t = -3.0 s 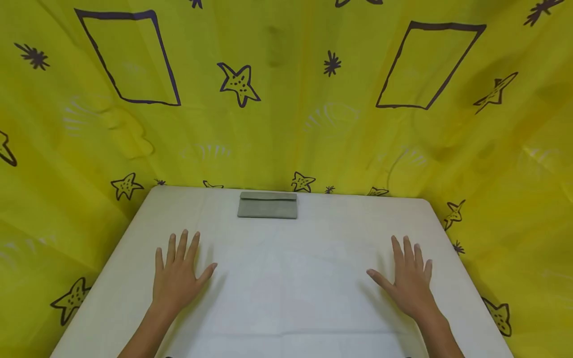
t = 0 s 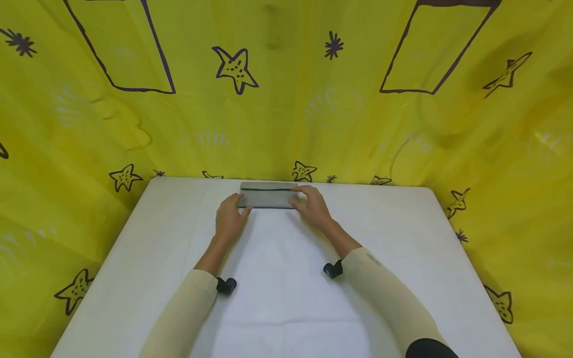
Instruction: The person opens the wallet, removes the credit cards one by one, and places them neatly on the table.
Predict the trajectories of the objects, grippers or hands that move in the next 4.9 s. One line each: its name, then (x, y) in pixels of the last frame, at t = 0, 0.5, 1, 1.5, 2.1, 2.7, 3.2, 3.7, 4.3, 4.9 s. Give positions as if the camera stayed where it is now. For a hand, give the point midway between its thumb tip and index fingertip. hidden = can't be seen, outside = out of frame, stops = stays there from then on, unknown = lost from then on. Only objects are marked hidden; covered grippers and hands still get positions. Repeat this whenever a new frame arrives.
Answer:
right hand: (294, 196) (285, 192) (280, 189) (277, 188) (276, 189) (275, 188) (275, 186) (275, 184) stops

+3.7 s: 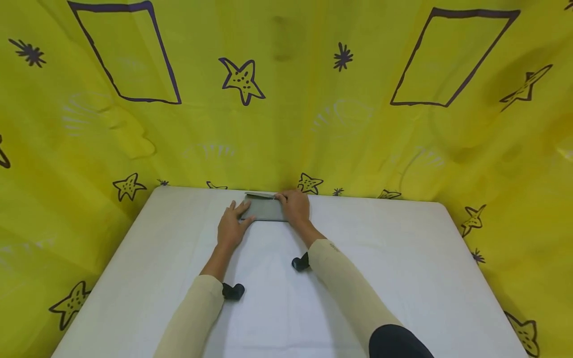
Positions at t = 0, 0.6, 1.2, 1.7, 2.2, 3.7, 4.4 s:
left hand: (256, 209) (255, 210) (254, 209) (251, 206) (245, 201) (252, 218) (254, 228)
right hand: (281, 195) (282, 193) (279, 191) (282, 198) (282, 197) (286, 199) (284, 213)

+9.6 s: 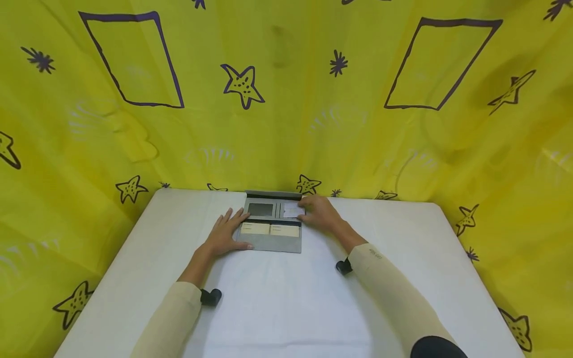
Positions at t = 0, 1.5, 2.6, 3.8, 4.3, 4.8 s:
white card with blue markings: (294, 210) (315, 208) (311, 208) hidden hidden hidden
right hand: (301, 212) (326, 209) (307, 207) (293, 213) stops

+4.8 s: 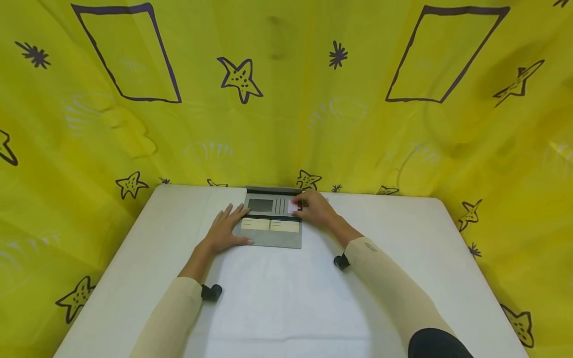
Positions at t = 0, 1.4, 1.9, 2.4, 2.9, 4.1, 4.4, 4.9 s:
white card with red circle: (294, 206) (297, 206) (300, 206) (309, 203) (317, 201) (332, 201) (337, 202) (340, 204)
right hand: (296, 209) (304, 209) (310, 208) (320, 206) (328, 205) (345, 204) (349, 204) (352, 205)

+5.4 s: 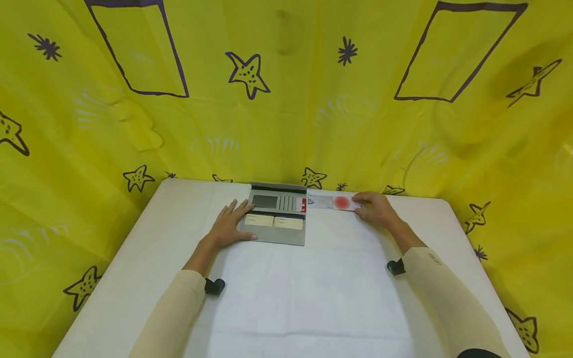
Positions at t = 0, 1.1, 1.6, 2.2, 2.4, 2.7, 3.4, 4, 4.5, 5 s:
right hand: (359, 205) (358, 204) (358, 204) (345, 201) (338, 201) (333, 200) (335, 201) (343, 201) (334, 201) (322, 201)

